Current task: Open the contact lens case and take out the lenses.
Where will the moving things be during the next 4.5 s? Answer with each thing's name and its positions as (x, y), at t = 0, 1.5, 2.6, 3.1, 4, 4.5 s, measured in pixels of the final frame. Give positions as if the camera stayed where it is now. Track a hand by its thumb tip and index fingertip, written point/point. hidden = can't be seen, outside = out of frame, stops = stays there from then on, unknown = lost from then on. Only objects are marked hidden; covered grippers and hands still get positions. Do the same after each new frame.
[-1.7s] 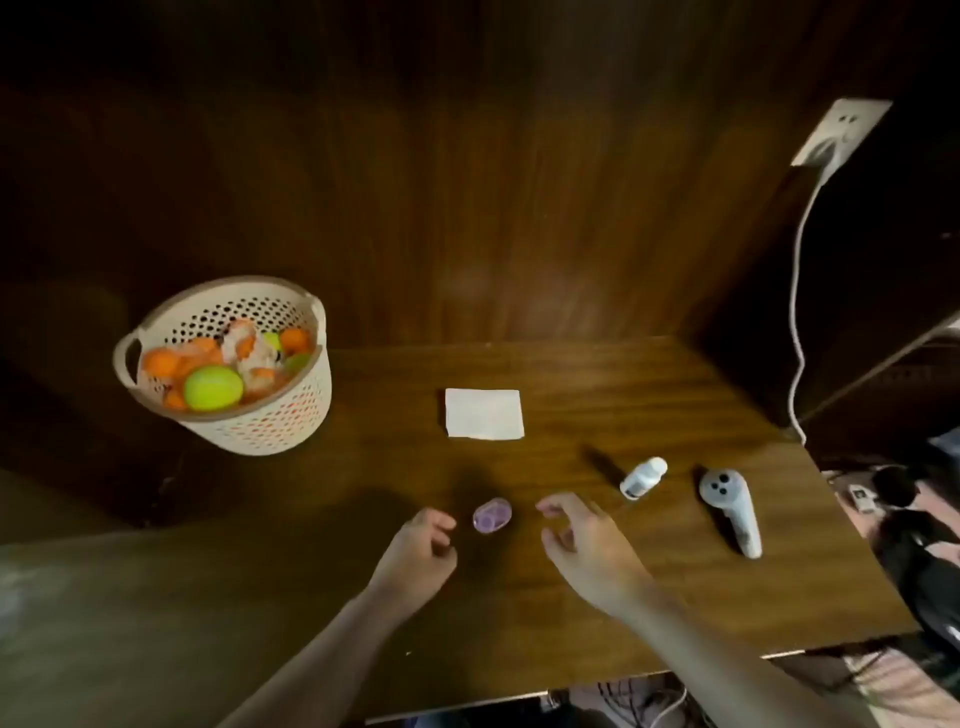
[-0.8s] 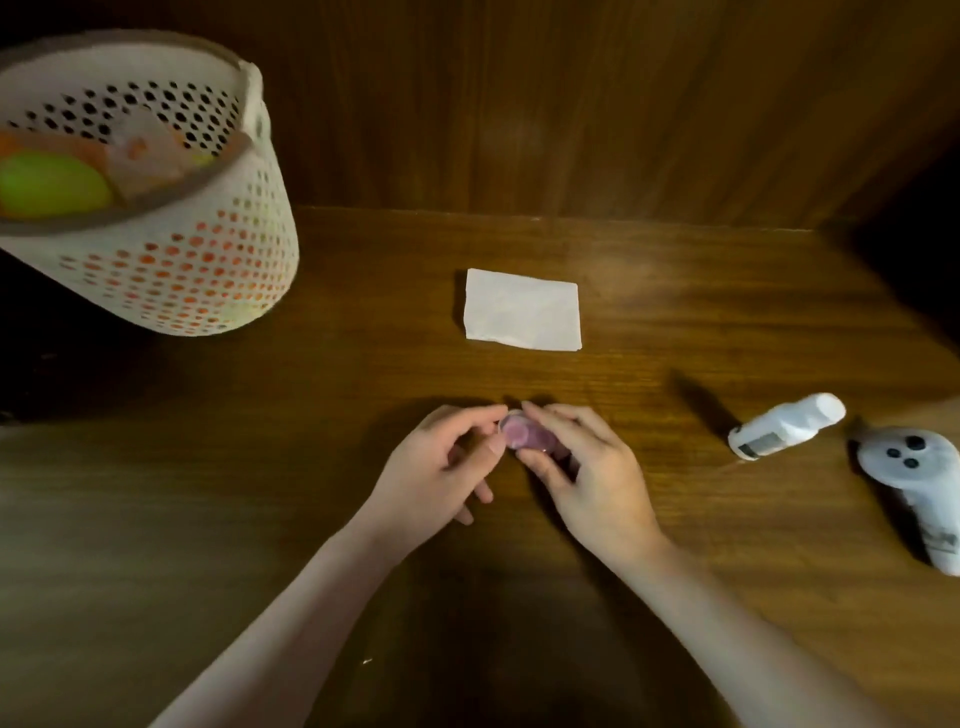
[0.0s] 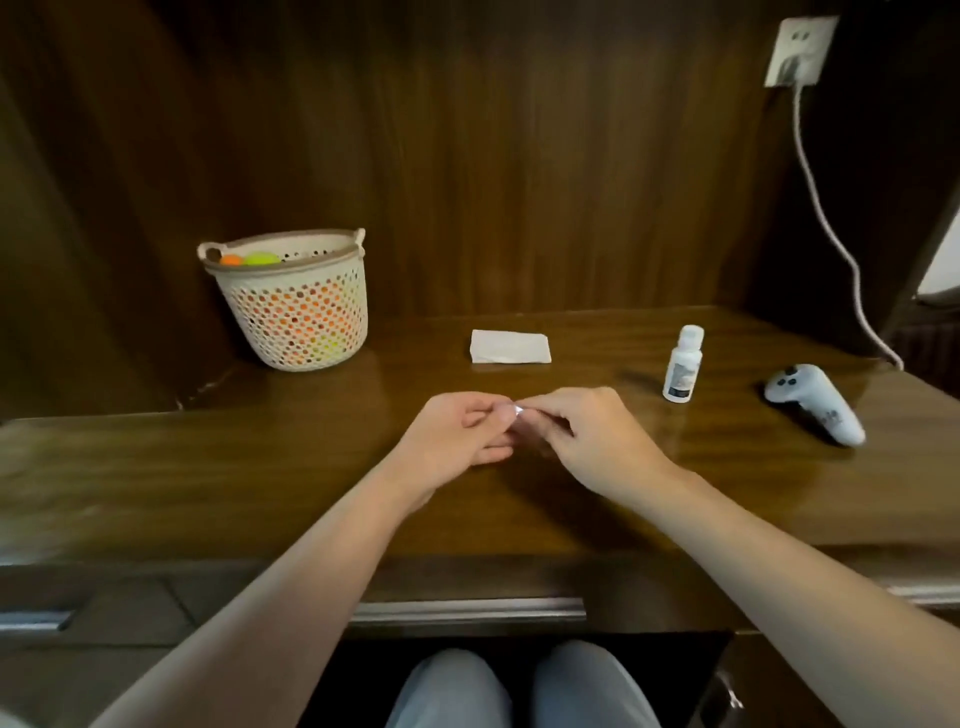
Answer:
clear hinged plastic box: (518, 411) (503, 374) (499, 376) (500, 378) (498, 373) (501, 370)
clear double-well contact lens case: hidden (505, 382) (502, 386) (502, 387) (549, 384) hidden
pink round screw cap: hidden (513, 380) (509, 383) (509, 384) (555, 382) (539, 371)
pink round screw cap: hidden (495, 378) (492, 382) (491, 381) (539, 377) (533, 379)
left hand: (515, 412)/(518, 400) (495, 381)/(498, 357) (495, 398)/(492, 360) (497, 400)/(493, 362) (497, 392)/(483, 344) (492, 387)/(491, 359)
right hand: (522, 415)/(505, 409) (510, 359)/(501, 356) (500, 382)/(514, 381) (500, 389)/(516, 380) (548, 375)/(547, 377) (494, 387)/(495, 352)

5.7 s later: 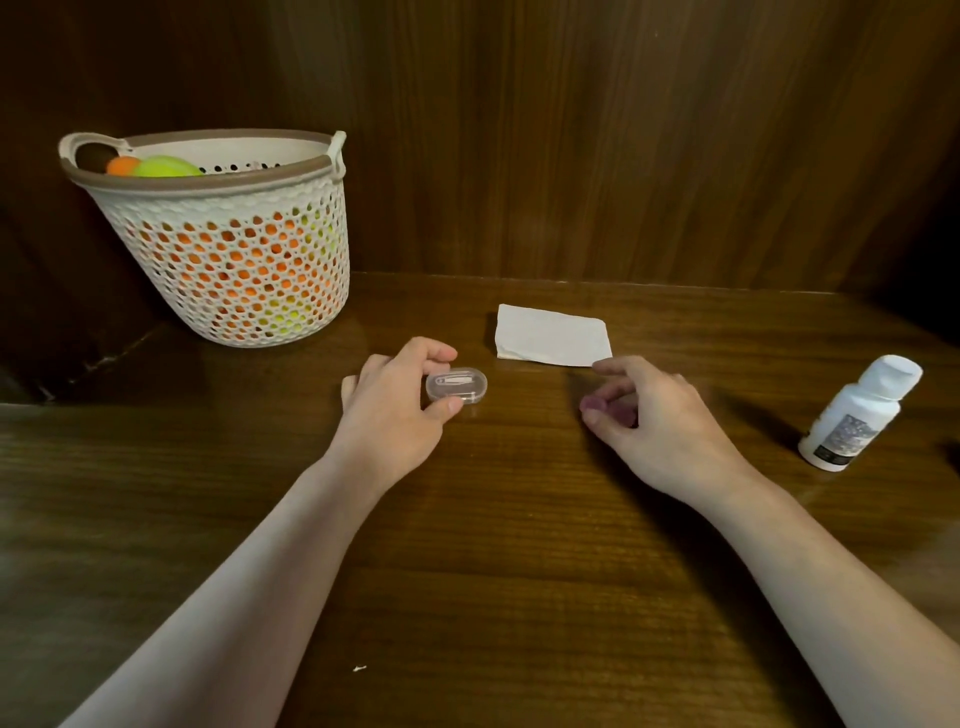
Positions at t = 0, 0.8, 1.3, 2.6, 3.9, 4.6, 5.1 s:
pink round screw cap: hidden (549, 441) (550, 443) (550, 444) (550, 440) (550, 440) (559, 421)
pink round screw cap: (593, 405) (520, 441) stops
left hand: (456, 396)/(455, 346) (534, 451)/(538, 419) (527, 449)/(540, 428) stops
right hand: (575, 412)/(586, 363) (534, 453)/(551, 437) (537, 454)/(544, 440) (546, 456)/(544, 414) (539, 452)/(541, 401) (535, 462)/(539, 400) (547, 435)/(538, 393)

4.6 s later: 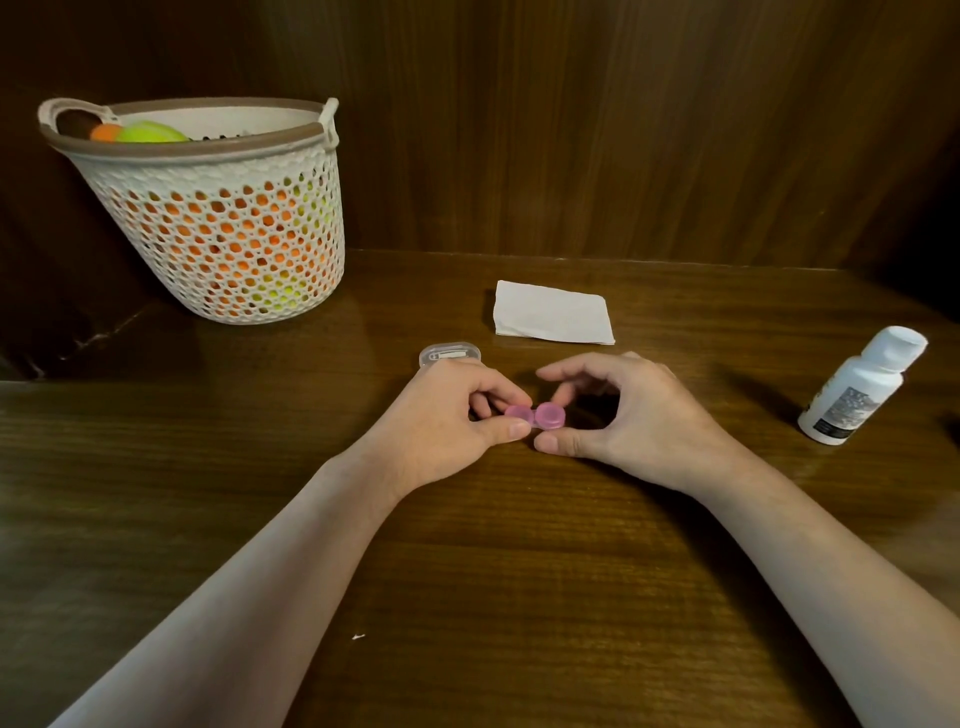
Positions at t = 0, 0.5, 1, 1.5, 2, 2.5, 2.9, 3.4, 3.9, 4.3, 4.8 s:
pink round screw cap: (549, 414) (558, 395) (595, 397) (605, 405) stops
left hand: (524, 421)/(537, 399) (523, 423)/(536, 399) (525, 423)/(537, 399) (524, 422)/(537, 400) (524, 422)/(537, 393) (522, 421)/(533, 394) (523, 420)/(532, 395) (525, 419)/(527, 367) (519, 416)/(532, 372) (531, 417)/(542, 384) (523, 421)/(540, 396)
right hand: (533, 436)/(538, 374) (545, 410)/(537, 368) (582, 383)/(584, 387) (544, 433)/(544, 399) (544, 424)/(543, 408) stops

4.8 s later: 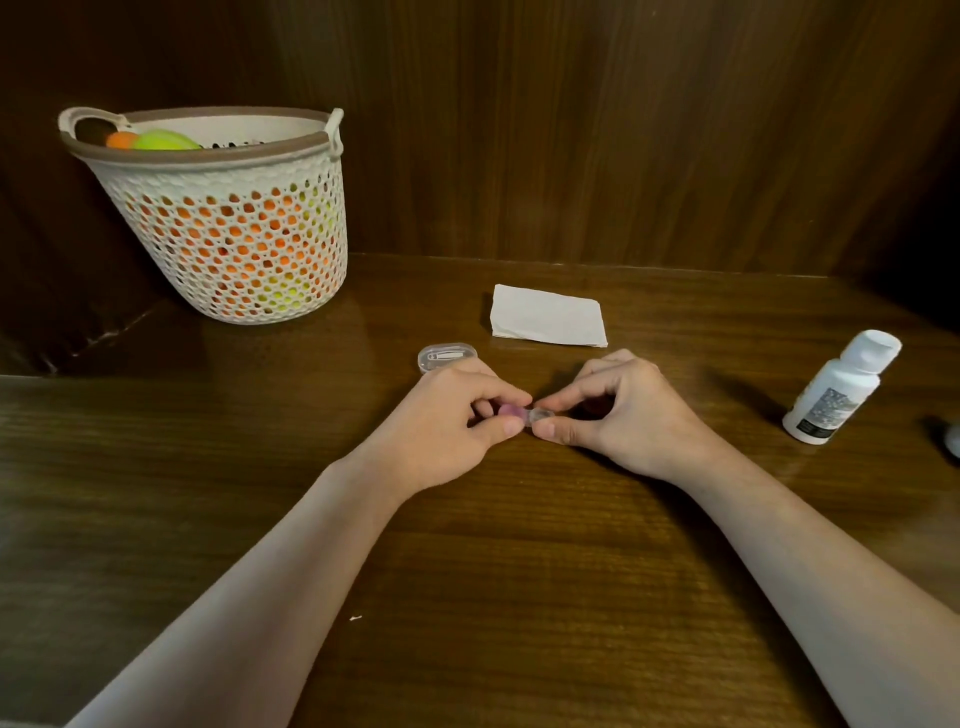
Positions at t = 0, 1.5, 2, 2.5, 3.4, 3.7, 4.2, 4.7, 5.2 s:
pink round screw cap: (511, 413) (512, 414) (512, 414) (512, 413) (511, 416) (511, 415) (511, 413) (511, 411) (474, 387)
left hand: (517, 419)/(534, 395) (523, 423)/(525, 404) (510, 419)/(523, 362) (516, 415)/(530, 365) (517, 431)/(522, 356) (516, 433)/(515, 368) (524, 426)/(522, 360) (521, 420)/(534, 365) (478, 397)/(492, 368)

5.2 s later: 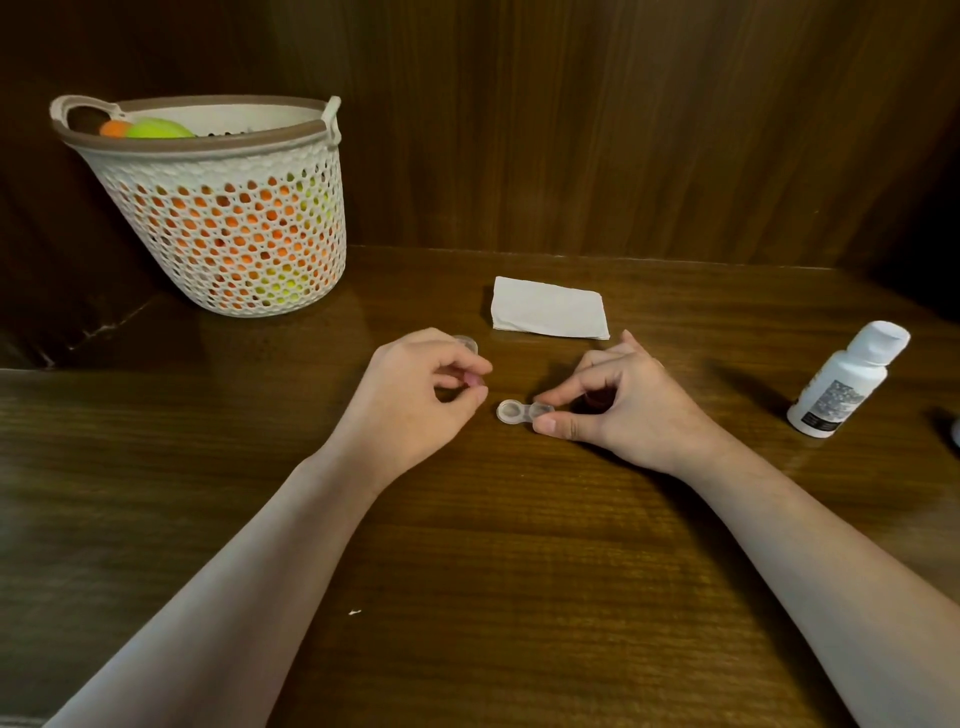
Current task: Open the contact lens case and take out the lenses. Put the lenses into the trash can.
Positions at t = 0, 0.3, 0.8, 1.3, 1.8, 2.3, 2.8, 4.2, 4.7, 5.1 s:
clear double-well contact lens case: (526, 413) (527, 412) (527, 410) (510, 398) (34, 701) outside outside hidden hidden outside
left hand: (478, 390)/(492, 360) (482, 398)/(493, 356) (492, 402)/(507, 363) (445, 438)/(442, 371) outside/(41, 628) outside outside outside outside outside
right hand: (534, 412)/(533, 400) (532, 412)/(533, 398) (536, 412)/(537, 400) (519, 398)/(515, 375) outside/(69, 651) outside outside outside outside outside

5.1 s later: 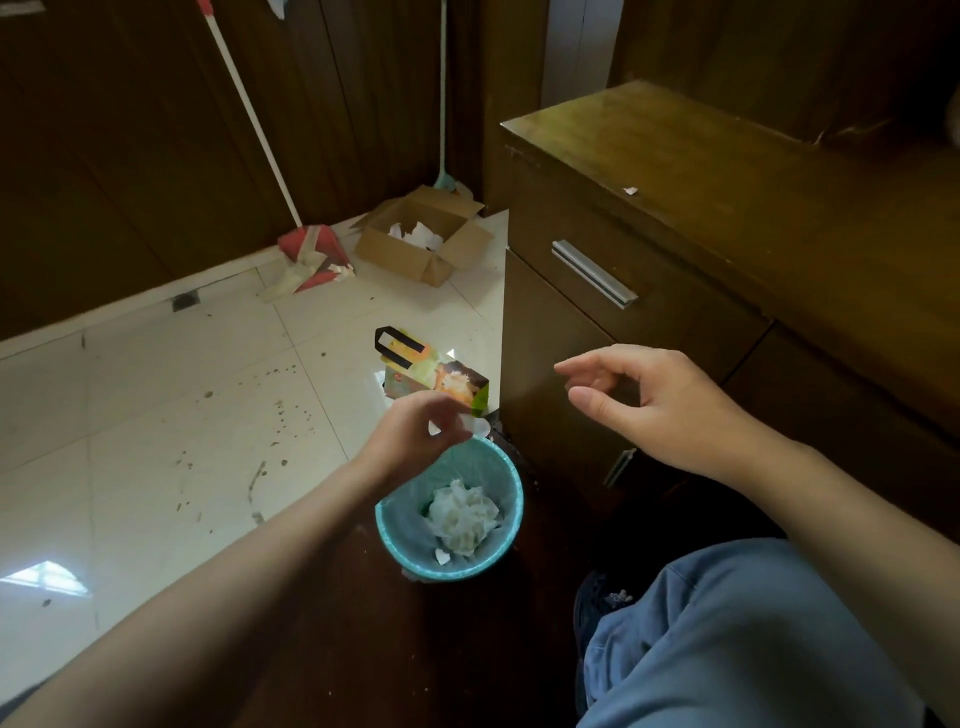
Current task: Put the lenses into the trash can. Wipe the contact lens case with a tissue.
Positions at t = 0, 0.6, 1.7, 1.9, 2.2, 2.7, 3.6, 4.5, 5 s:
clear double-well contact lens case: (468, 426) outside outside outside outside outside outside outside outside
left hand: (464, 430)/(467, 412) (949, 277)/outside outside outside outside outside outside unknown
right hand: (575, 393)/(557, 363) outside outside outside outside outside unknown

